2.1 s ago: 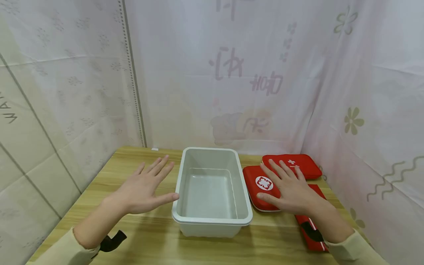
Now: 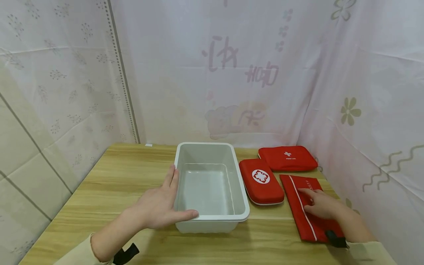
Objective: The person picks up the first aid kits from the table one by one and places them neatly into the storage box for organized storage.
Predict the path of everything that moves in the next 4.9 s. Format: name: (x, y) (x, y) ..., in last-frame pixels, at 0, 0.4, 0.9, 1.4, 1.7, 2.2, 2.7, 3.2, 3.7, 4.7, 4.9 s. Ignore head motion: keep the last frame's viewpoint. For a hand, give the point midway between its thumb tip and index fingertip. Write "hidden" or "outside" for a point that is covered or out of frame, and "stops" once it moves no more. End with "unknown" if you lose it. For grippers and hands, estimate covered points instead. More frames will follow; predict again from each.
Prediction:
flat red pouch with white zipper stripe: (312, 207) (312, 207) (313, 210) (310, 211) (310, 213) (310, 210) (314, 204) (317, 197) (312, 193) (296, 177) (295, 173)
right hand: (310, 200) (310, 199) (321, 188) (322, 186) (318, 190) (323, 188) (329, 181) (333, 176) (328, 169) (310, 156) (309, 152)

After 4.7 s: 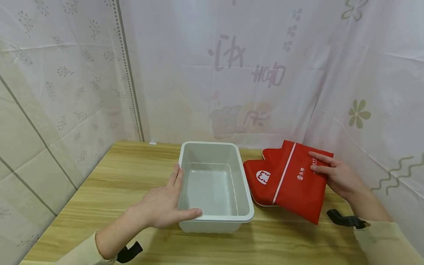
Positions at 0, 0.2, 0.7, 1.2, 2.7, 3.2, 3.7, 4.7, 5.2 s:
flat red pouch with white zipper stripe: (302, 179) (300, 175) (294, 168) (275, 160) (213, 168) (209, 177) (209, 183) (211, 191) (211, 191)
right hand: (316, 158) (316, 154) (312, 145) (294, 136) (223, 142) (215, 152) (213, 160) (228, 159) (247, 148)

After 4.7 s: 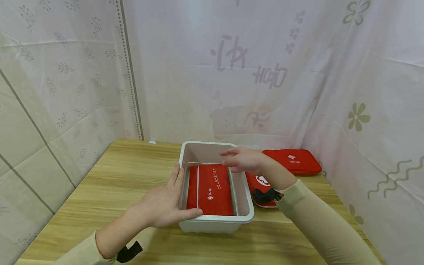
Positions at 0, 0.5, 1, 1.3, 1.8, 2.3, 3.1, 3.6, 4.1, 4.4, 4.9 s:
red hard first aid case with round white emblem: (264, 183) (264, 183) (264, 183) (264, 183) (264, 183) (274, 183) (276, 190) (277, 194) (278, 197) (279, 200) (280, 200)
right hand: (229, 159) (247, 149) (270, 157) (282, 164) (284, 174) (283, 178) (285, 186) (287, 190) (289, 194) (291, 196) (293, 190)

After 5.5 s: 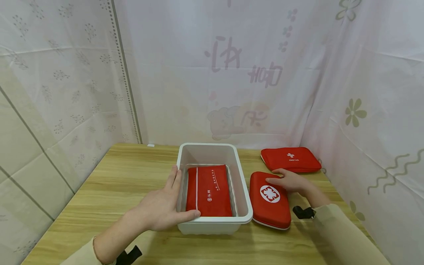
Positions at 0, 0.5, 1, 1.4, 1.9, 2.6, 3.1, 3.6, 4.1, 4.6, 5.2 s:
red hard first aid case with round white emblem: (270, 199) (269, 200) (269, 200) (270, 199) (270, 197) (271, 191) (278, 184) (280, 179) (272, 171) (261, 166) (236, 165)
right hand: (279, 177) (280, 181) (280, 179) (277, 172) (277, 173) (278, 167) (285, 159) (286, 154) (280, 145) (267, 139) (241, 138)

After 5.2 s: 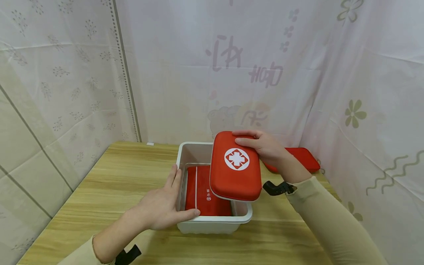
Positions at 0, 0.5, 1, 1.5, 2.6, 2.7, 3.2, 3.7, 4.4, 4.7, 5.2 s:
red hard first aid case with round white emblem: (236, 165) (215, 166) (203, 175) (201, 181) (200, 185) (200, 185) (200, 186) (205, 188) stops
right hand: (241, 137) (220, 139) (205, 149) (203, 156) (209, 156) (209, 156) (209, 152) (213, 148) (263, 140) (275, 149) (283, 158)

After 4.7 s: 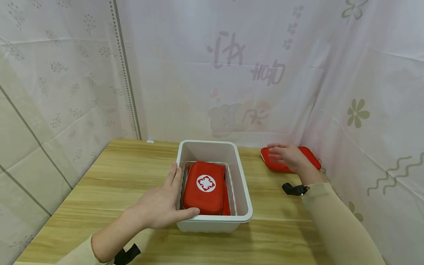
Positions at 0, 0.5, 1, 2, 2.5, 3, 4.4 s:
red soft first aid bag with small white cross: (291, 159) (291, 159) (292, 158) (286, 161) (279, 163) (273, 167) (268, 183)
right hand: (277, 148) (284, 157) (282, 162) (281, 169) (279, 175) (279, 182) (283, 205)

